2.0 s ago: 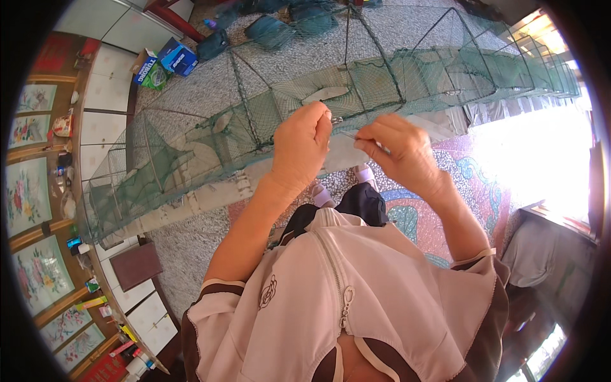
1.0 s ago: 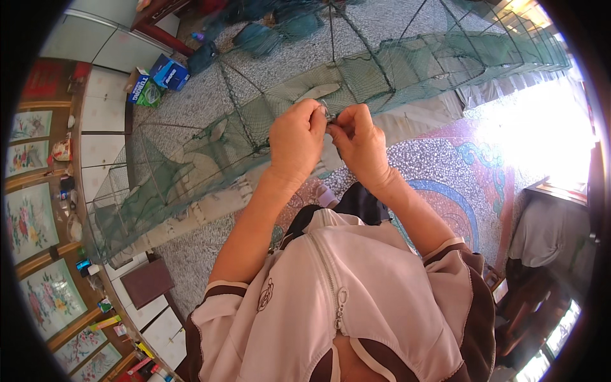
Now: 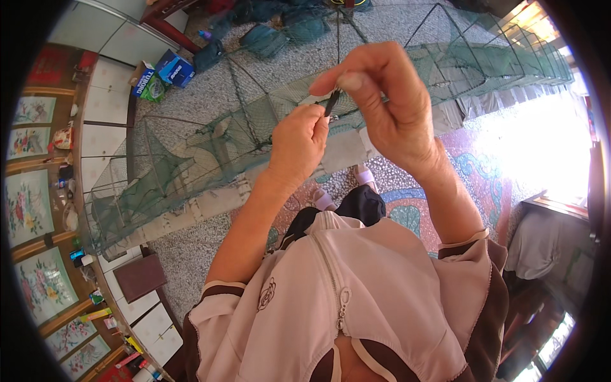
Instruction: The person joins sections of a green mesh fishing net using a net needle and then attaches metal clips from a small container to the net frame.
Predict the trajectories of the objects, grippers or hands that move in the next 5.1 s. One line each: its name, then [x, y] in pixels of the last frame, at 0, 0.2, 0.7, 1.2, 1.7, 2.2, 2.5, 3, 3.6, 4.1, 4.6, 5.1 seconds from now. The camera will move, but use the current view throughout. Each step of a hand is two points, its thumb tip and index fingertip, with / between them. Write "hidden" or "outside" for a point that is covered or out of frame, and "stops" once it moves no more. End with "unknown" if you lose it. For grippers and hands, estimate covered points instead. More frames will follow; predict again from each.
net needle wound with dark green twine: [332, 101] [334, 88] [408, 77] [365, 117] [288, 242] [441, 265] [429, 215] [401, 7] [317, 99] [318, 106] [319, 126] [329, 119]
left hand: [325, 118]/[325, 117] [333, 124]/[331, 118] [330, 121]/[330, 116] [329, 123]/[330, 118] [331, 123]/[331, 117] [333, 123]/[333, 117] [334, 125]/[332, 116] [319, 140]/[323, 134] [293, 152]/[301, 147] [292, 151]/[299, 145] [306, 156]/[311, 154] [318, 127]/[313, 117]
right hand: [338, 79]/[343, 71] [336, 55]/[339, 48] [358, 105]/[352, 102] [348, 140]/[343, 124] [300, 241]/[305, 226] unknown

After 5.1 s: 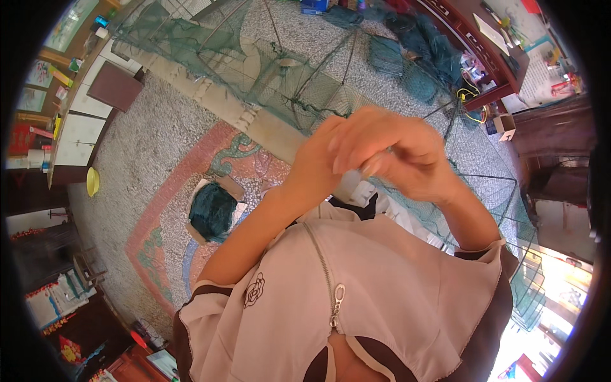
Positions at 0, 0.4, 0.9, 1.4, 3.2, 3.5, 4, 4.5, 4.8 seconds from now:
net needle wound with dark green twine: [365, 144] [401, 150] [433, 99] [447, 71] hidden [411, 72] [386, 101] [374, 115] [369, 120]
left hand: [348, 141]/[354, 131] [352, 133]/[355, 131] [354, 148]/[362, 141] [311, 124]/[318, 129] [326, 151]/[325, 148] [348, 129]/[353, 127] [349, 125]/[353, 123] [317, 126]/[324, 125] [311, 136]/[315, 142]
right hand: [362, 173]/[356, 164] [524, 130]/[485, 105] [530, 85]/[490, 38] [438, 74]/[432, 69] [329, 165]/[326, 159] unknown

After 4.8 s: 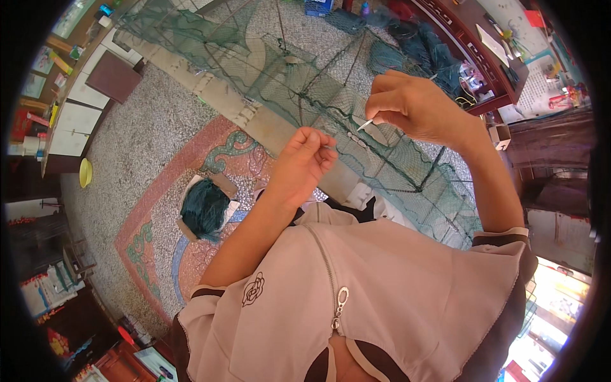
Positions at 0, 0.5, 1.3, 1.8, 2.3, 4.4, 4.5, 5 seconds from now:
net needle wound with dark green twine: [374, 120] [362, 128] hidden hidden hidden [488, 40] [453, 57] [357, 114]
left hand: [314, 133]/[317, 140] [327, 139]/[332, 145] [339, 133]/[341, 123] [354, 126]/[360, 117] [326, 121]/[331, 118] [327, 120]/[333, 123] [311, 116]/[318, 120] [308, 128]/[313, 133]
right hand: [380, 121]/[381, 117] [369, 126]/[364, 121] [343, 135]/[341, 125] unknown

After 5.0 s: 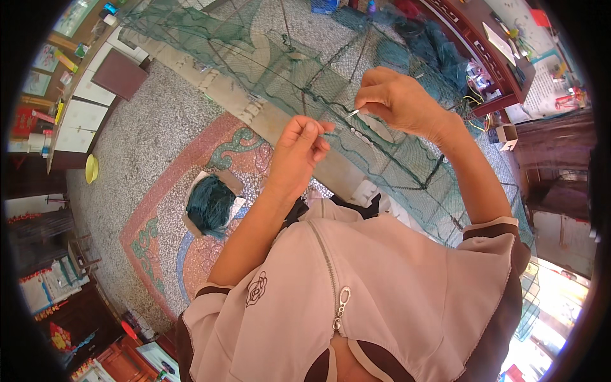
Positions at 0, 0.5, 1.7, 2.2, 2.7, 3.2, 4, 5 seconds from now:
net needle wound with dark green twine: [361, 110] [342, 120] hidden [351, 107] [332, 117] [336, 107] [343, 89] [328, 106]
left hand: [311, 123]/[316, 129] [311, 132]/[313, 135] [295, 105]/[305, 114] [304, 116]/[310, 124] [299, 124]/[302, 128] [323, 128]/[322, 111] [290, 101]/[297, 107] [297, 118]/[299, 121]
right hand: [367, 109]/[365, 105] [341, 133]/[334, 119] [401, 23]/[391, 25] [356, 106]/[353, 103] [333, 126]/[325, 116] [283, 125]/[282, 114] [354, 84]/[352, 81] [326, 114]/[322, 103]

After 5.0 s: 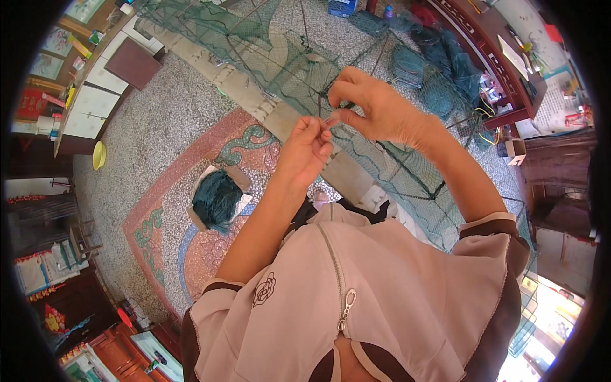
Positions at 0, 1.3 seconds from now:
left hand: [313, 119]/[315, 122] [337, 128]/[337, 108]
right hand: [343, 117]/[340, 106] [299, 177]/[292, 170]

